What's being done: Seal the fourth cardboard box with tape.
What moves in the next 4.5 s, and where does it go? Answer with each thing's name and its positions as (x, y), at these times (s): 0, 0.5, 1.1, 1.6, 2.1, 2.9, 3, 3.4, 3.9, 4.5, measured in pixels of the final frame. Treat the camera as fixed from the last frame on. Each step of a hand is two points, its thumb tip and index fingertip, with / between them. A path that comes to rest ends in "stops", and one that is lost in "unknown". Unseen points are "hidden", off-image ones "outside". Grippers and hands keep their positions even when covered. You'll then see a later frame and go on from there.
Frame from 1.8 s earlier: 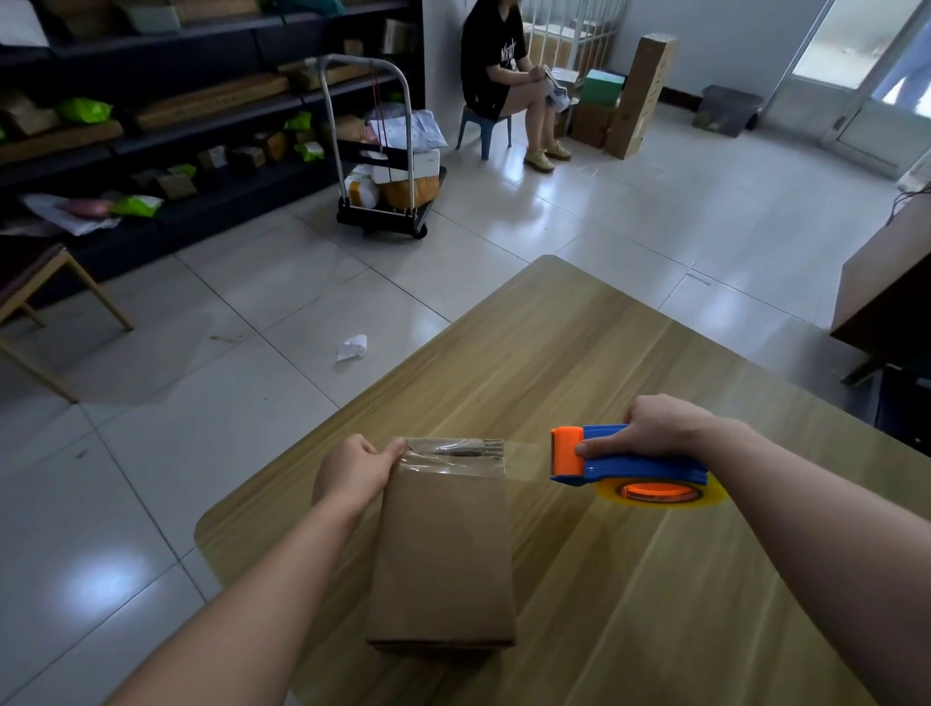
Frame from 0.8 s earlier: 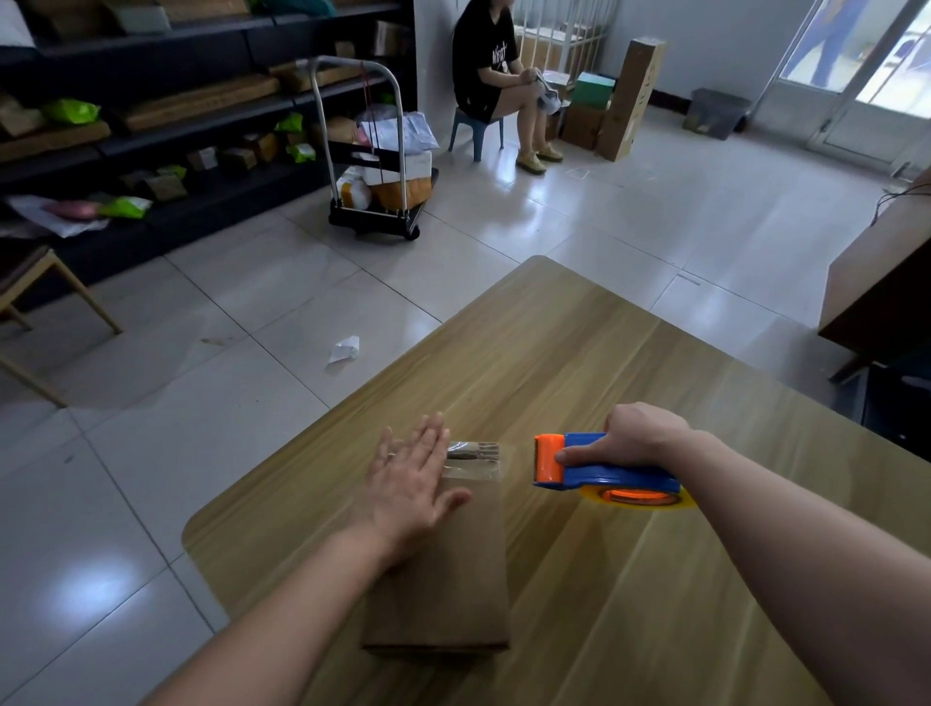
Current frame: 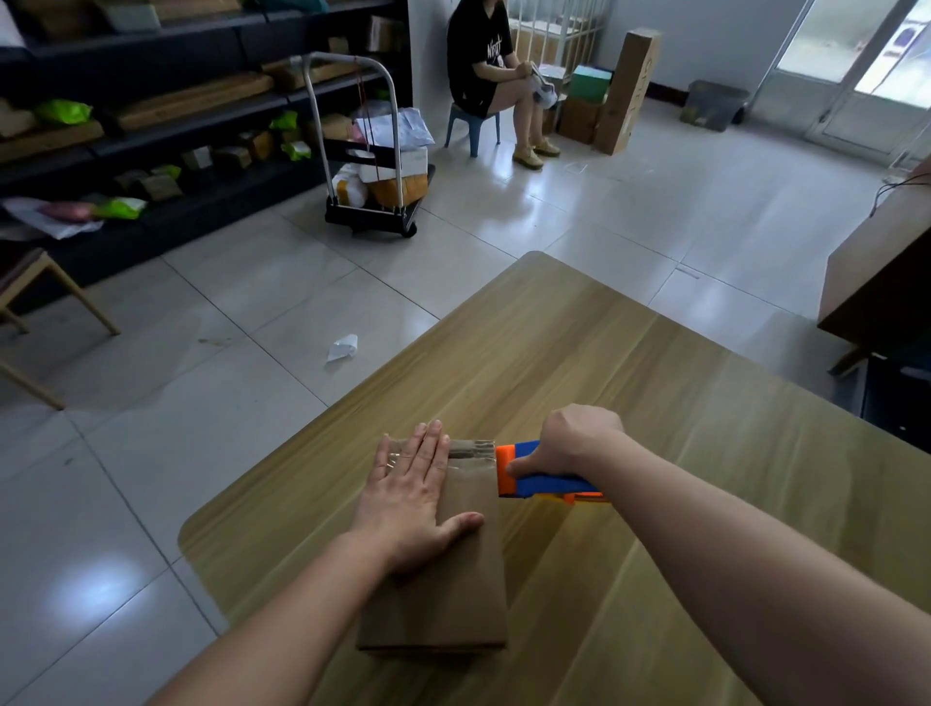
orange and blue tape dispenser: (557, 472) (566, 470) (569, 485) (553, 425) (530, 419) (530, 422) (533, 420) (600, 453) (589, 459) (587, 460)
left hand: (483, 512)/(445, 426) (484, 513)/(445, 426) (481, 512)/(445, 429) (466, 379)/(488, 395) (450, 383)/(457, 395) (440, 391)/(436, 406) (427, 390)/(425, 404) (361, 434)/(358, 448) (362, 444)/(361, 456) (365, 441)/(367, 451)
right hand: (503, 462)/(562, 456) (514, 459)/(553, 448) (513, 474)/(561, 470) (507, 401)/(560, 425) (483, 399)/(536, 416) (483, 402)/(529, 416) (486, 400)/(539, 413) (540, 433)/(588, 438) (529, 435)/(580, 445) (532, 437)/(577, 447)

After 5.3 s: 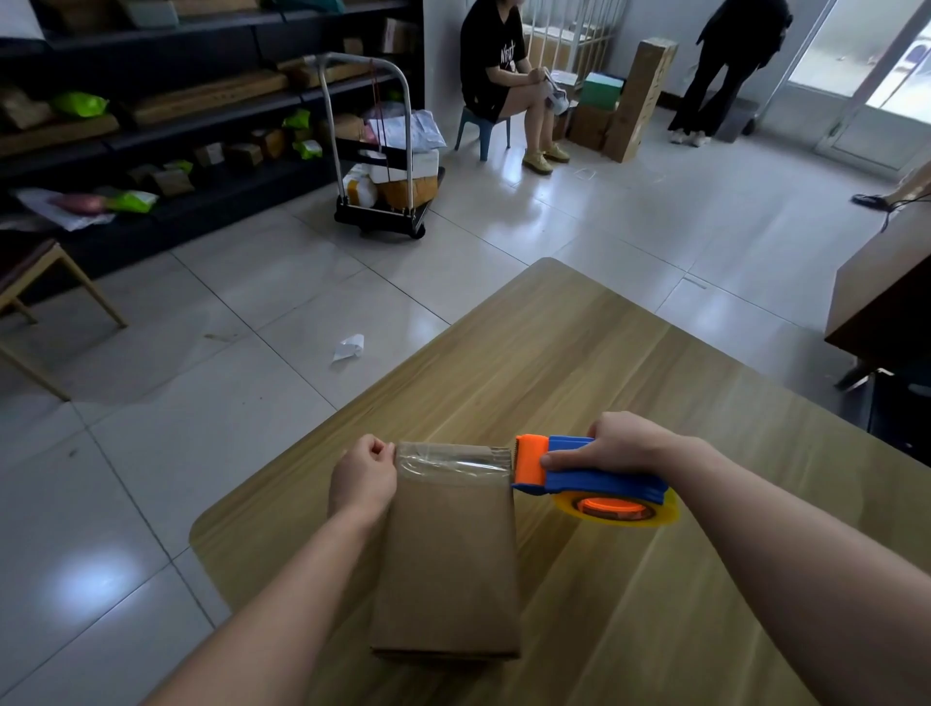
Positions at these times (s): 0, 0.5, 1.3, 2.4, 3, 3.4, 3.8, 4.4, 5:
brown cardboard box with shipping label: (448, 550) (447, 550) (454, 553) (454, 555) (452, 557) (410, 557) (371, 551) (326, 547) (306, 560)
orange and blue tape dispenser: (595, 476) (595, 477) (600, 478) (666, 495) (657, 501) (616, 479) (536, 466) (458, 457) (451, 455)
left hand: (383, 442)/(386, 462) (381, 449)/(376, 459) (522, 527)/(486, 433) (521, 531)/(490, 438) (520, 522)/(489, 433) (471, 510)/(459, 441) (394, 506)/(396, 435) (324, 495)/(332, 422) (388, 518)/(345, 402)
right hand: (538, 455)/(585, 463) (536, 455)/(587, 465) (545, 456)/(591, 465) (604, 473)/(651, 482) (597, 482)/(651, 492) (560, 456)/(611, 469) (472, 444)/(534, 453) (387, 435)/(461, 439) (376, 435)/(453, 438)

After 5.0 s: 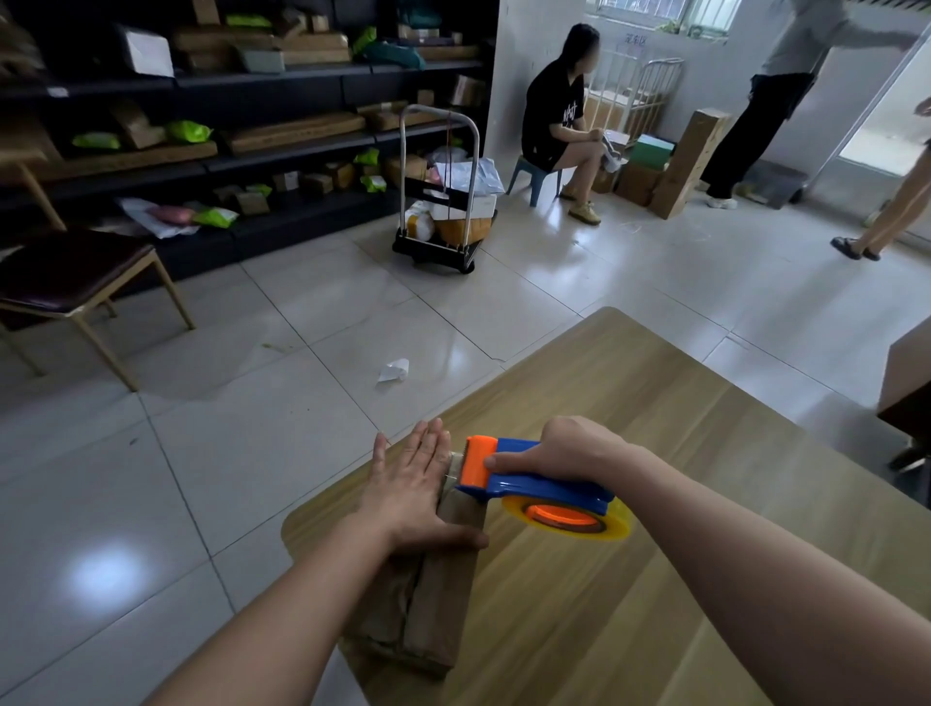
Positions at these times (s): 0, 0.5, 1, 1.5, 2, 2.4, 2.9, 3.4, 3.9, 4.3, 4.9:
brown cardboard box with shipping label: (419, 565) (424, 564) (426, 565) (436, 561) (507, 570) (484, 575) (471, 578) (460, 573) (456, 577) (461, 571) (463, 572)
orange and blue tape dispenser: (545, 485) (617, 508) (610, 528) (601, 538) (656, 506) (592, 501) (549, 491) (531, 485) (563, 505) (660, 546) (646, 567)
left hand: (488, 536)/(444, 424) (492, 543)/(451, 425) (494, 545)/(449, 427) (491, 529)/(468, 428) (545, 513)/(507, 446) (500, 515)/(474, 457) (509, 539)/(446, 429) (494, 534)/(441, 440) (495, 543)/(453, 448) (495, 544)/(459, 448) (496, 549)/(461, 449)
right hand: (482, 458)/(542, 469) (556, 474)/(607, 494) (554, 495)/(608, 517) (547, 504)/(602, 526) (594, 469)/(646, 492) (528, 471)/(593, 491) (484, 464)/(547, 476) (466, 459)/(530, 472) (495, 471)/(563, 490) (585, 497)/(650, 525) (588, 520)/(647, 547)

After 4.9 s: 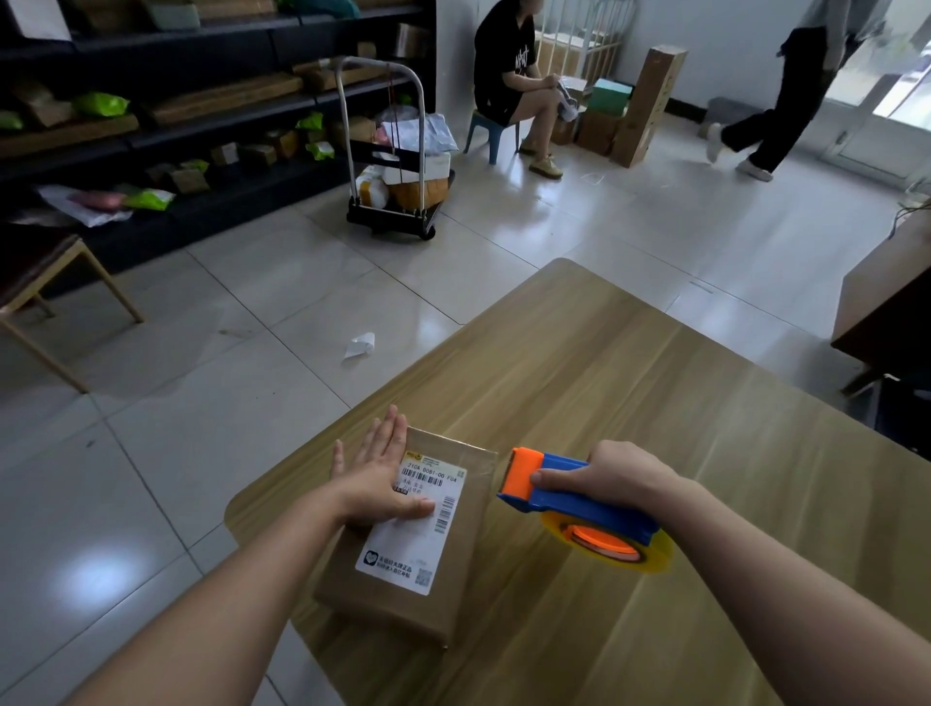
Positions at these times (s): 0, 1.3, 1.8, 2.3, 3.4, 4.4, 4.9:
brown cardboard box with shipping label: (409, 534) (445, 536) (396, 551) (372, 540) (371, 541) (398, 534) (407, 548)
orange and blue tape dispenser: (586, 508) (570, 465) (475, 453) (529, 464) (525, 488) (541, 470) (567, 499)
left hand: (440, 508)/(401, 413) (478, 490)/(476, 416) (420, 483)/(416, 407) (386, 485)/(382, 430) (394, 484)/(375, 398) (452, 495)/(447, 396) (468, 512)/(475, 418)
right hand: (527, 469)/(588, 490) (500, 426)/(568, 449) (405, 422)/(477, 433) (459, 434)/(536, 447) (468, 456)/(531, 474) (483, 432)/(545, 456) (513, 460)/(565, 485)

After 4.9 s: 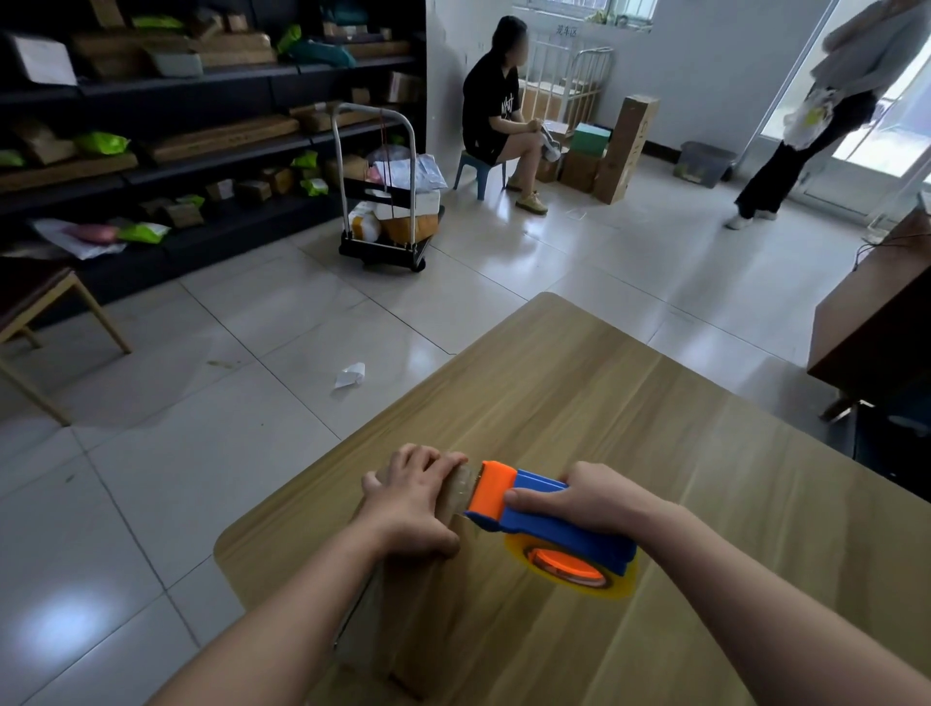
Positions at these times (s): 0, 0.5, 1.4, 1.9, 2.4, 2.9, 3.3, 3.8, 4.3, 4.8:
brown cardboard box with shipping label: (399, 579) (418, 600) (414, 592) (416, 585) (425, 574) (465, 581) (468, 583) (449, 587) (421, 600) (423, 606)
orange and blue tape dispenser: (553, 527) (604, 586) (556, 569) (569, 575) (664, 578) (658, 578) (659, 580) (647, 569) stops
left hand: (459, 542)/(464, 448) (472, 570)/(487, 472) (476, 570)/(490, 469) (476, 563)/(489, 470) (477, 532)/(479, 448) (473, 532)/(476, 452) (474, 531)/(476, 450) (448, 536)/(451, 456) (421, 471)/(411, 474) (449, 480)/(452, 471)
right hand: (501, 489)/(551, 513) (540, 538)/(602, 562) (505, 525)/(551, 532) (517, 543)/(569, 550) (603, 557)/(650, 567) (603, 573)/(639, 576) (602, 559)/(644, 556) (491, 475)/(494, 495) (453, 477)/(467, 500) (456, 473)/(457, 494)

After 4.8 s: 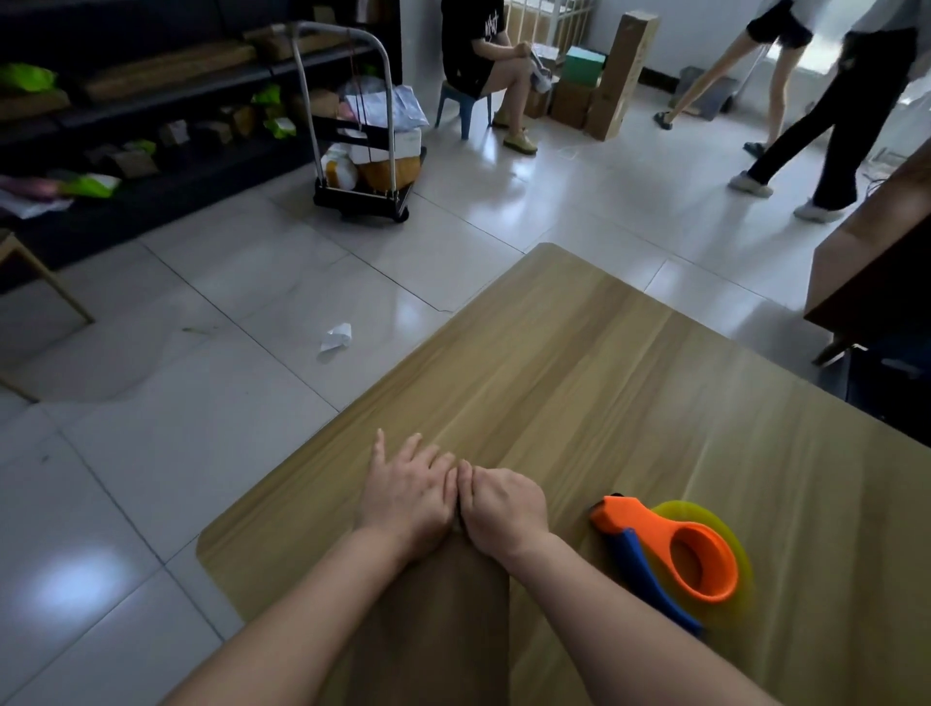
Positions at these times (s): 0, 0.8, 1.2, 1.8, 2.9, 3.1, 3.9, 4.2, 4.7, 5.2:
brown cardboard box with shipping label: (433, 604) (440, 601) (444, 593) (479, 415) (467, 468) (465, 470) (464, 473) (463, 476) stops
left hand: (456, 469)/(455, 452) (423, 456)/(412, 427) (425, 434)/(405, 471) (432, 347)/(425, 332) (462, 477)/(442, 428) (447, 481)/(408, 430) (429, 484)/(391, 475) (418, 502)/(392, 502) (406, 513)/(401, 512) (408, 515)/(400, 503)
right hand: (462, 458)/(462, 477) (472, 451)/(476, 488) (490, 447)/(502, 489) (543, 350)/(549, 351) (470, 463)/(503, 425) (479, 469)/(509, 430) (507, 477)/(498, 487) (509, 509)/(518, 498) (515, 528)/(511, 514) (515, 524)/(521, 505)

